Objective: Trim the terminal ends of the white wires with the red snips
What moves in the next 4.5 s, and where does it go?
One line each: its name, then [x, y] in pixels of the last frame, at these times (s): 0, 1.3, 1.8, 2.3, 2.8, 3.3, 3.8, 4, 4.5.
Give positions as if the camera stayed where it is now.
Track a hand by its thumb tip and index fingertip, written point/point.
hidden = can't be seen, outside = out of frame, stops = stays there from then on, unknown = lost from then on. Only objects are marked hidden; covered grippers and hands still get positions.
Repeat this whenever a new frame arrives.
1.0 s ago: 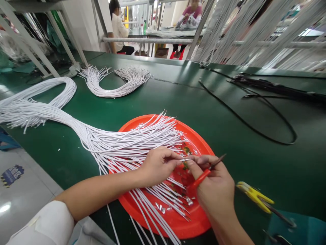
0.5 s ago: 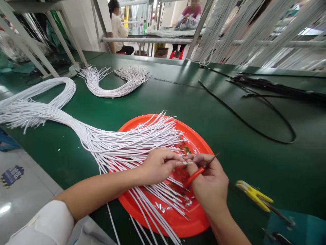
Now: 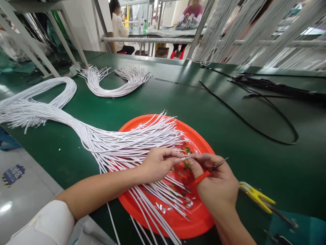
red-handled snips: [206, 174] [187, 175] [184, 176] [188, 176] [201, 176] [205, 172] [203, 175] [202, 174] [211, 169]
left hand: [181, 161]/[184, 161] [182, 155]/[182, 156] [187, 162]/[183, 162] [182, 158]/[181, 159] [181, 161]/[182, 162] [183, 161]/[183, 163] [182, 161]/[182, 162] [180, 162]/[182, 164] [181, 159]/[180, 160]
right hand: [189, 160]/[198, 159] [176, 166]/[178, 163] [175, 169]/[177, 166] [174, 168]/[178, 164] [188, 161]/[194, 160] [190, 159]/[197, 158] [188, 161]/[196, 161] [187, 162]/[194, 164] [192, 156]/[198, 154]

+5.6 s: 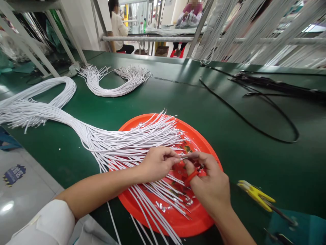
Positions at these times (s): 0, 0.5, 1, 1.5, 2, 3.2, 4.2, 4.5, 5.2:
red-handled snips: [194, 174] [204, 165] [205, 170] [194, 169] [190, 167] [223, 167] [215, 165] [215, 170] [208, 173]
white wire: [179, 159] [179, 159] [180, 158] [178, 155] [180, 156] [175, 188] hidden hidden hidden
white wire: hidden hidden hidden hidden hidden hidden [174, 149] [180, 151] [182, 159]
left hand: [178, 160]/[179, 161] [181, 160]/[180, 161] [181, 160]/[182, 162] [178, 153]/[178, 157] [181, 159]/[181, 162] [171, 183]/[173, 187] [172, 150]/[173, 152] [181, 152]/[182, 153] [180, 160]/[183, 161]
right hand: [187, 160]/[188, 156] [194, 156]/[200, 155] [186, 157]/[194, 155] [186, 162]/[187, 157] [192, 165]/[184, 155] [204, 150]/[212, 149] [199, 151]/[206, 150] [194, 155]/[202, 152] [191, 158]/[196, 156]

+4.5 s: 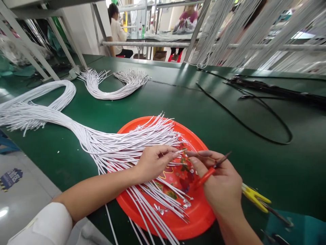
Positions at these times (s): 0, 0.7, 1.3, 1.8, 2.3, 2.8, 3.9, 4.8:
red-handled snips: [211, 171] [205, 174] [199, 175] [203, 174] [203, 172] [203, 172] [201, 172] [184, 176]
white wire: [178, 152] [179, 161] [179, 160] [180, 160] [181, 163] [180, 161] [177, 156] [177, 159]
left hand: [178, 154]/[179, 154] [177, 162]/[181, 163] [176, 161]/[180, 164] [181, 163]/[182, 163] [182, 164]/[182, 166] [180, 163]/[180, 165] [178, 158]/[178, 159] [177, 162]/[180, 164]
right hand: [190, 157]/[199, 154] [188, 160]/[193, 157] [190, 163]/[190, 160] [186, 161]/[194, 161] [185, 159]/[197, 163] [185, 158]/[197, 159] [182, 161]/[191, 163] [175, 170]/[174, 169]

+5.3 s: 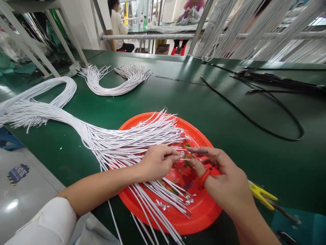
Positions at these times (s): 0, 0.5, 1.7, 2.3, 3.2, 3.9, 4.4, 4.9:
red-handled snips: [206, 174] [199, 166] [209, 165] [213, 167] [198, 170] [190, 164] [190, 166] [187, 168]
white wire: [180, 156] [176, 165] [185, 162] [182, 152] stops
left hand: [178, 156]/[181, 160] [172, 165]/[175, 168] [181, 161]/[185, 162] [181, 154]/[180, 152] [180, 152]/[179, 151] [181, 150]/[179, 159] stops
right hand: [193, 159]/[194, 152] [194, 170]/[182, 163] [187, 163]/[192, 158] [193, 153]/[200, 149] [187, 156]/[193, 153] [189, 163]/[187, 153] [192, 164]/[185, 153] [187, 162]/[180, 154]

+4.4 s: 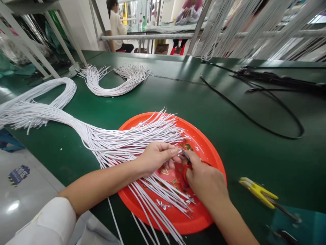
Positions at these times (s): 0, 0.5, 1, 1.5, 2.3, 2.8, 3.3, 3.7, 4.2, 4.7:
red-handled snips: [190, 165] [187, 168] [210, 170] [212, 166] [213, 170] [220, 163] [208, 167] [201, 167] [224, 163] [226, 162]
white wire: [179, 152] [179, 151] [182, 155] [182, 155] [182, 156] [183, 174] [178, 154] [179, 160] [178, 190] hidden
left hand: [180, 149]/[179, 157] [181, 149]/[179, 157] [182, 155]/[183, 157] [182, 157]/[184, 154] [182, 157]/[183, 155] [180, 173]/[185, 176] [176, 156]/[181, 152] [180, 163]/[185, 157] [177, 183]/[182, 187] [174, 161]/[172, 157]
right hand: [192, 164]/[185, 152] [187, 162]/[180, 153] [190, 155]/[196, 151] [190, 153]/[197, 150] [194, 158]/[196, 148] [199, 151]/[206, 144] [192, 154]/[197, 149] [181, 159]/[188, 149] [204, 149]/[212, 145] [205, 148]/[212, 145]

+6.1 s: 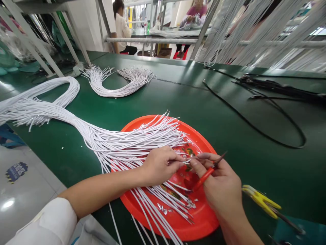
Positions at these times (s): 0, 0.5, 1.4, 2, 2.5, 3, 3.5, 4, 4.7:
red-handled snips: [209, 171] [207, 174] [185, 175] [204, 174] [202, 171] [204, 177] [216, 174] [209, 171] [197, 176]
white wire: [185, 161] [183, 161] [182, 160] [181, 156] [179, 165] [184, 173] [186, 160] [185, 159] [182, 159]
left hand: [181, 162]/[185, 165] [180, 163]/[183, 163] [181, 160]/[184, 163] [179, 157]/[181, 159] [177, 164]/[180, 168] [179, 171]/[182, 176] [180, 160]/[185, 161] [181, 161]/[185, 164] [181, 159]/[182, 165]
right hand: [190, 159]/[197, 158] [190, 161]/[196, 160] [176, 167]/[183, 170] [189, 165]/[190, 161] [194, 175]/[183, 165] [184, 170]/[195, 171] [193, 162]/[203, 157] [190, 158]/[201, 162] [188, 161]/[197, 168]

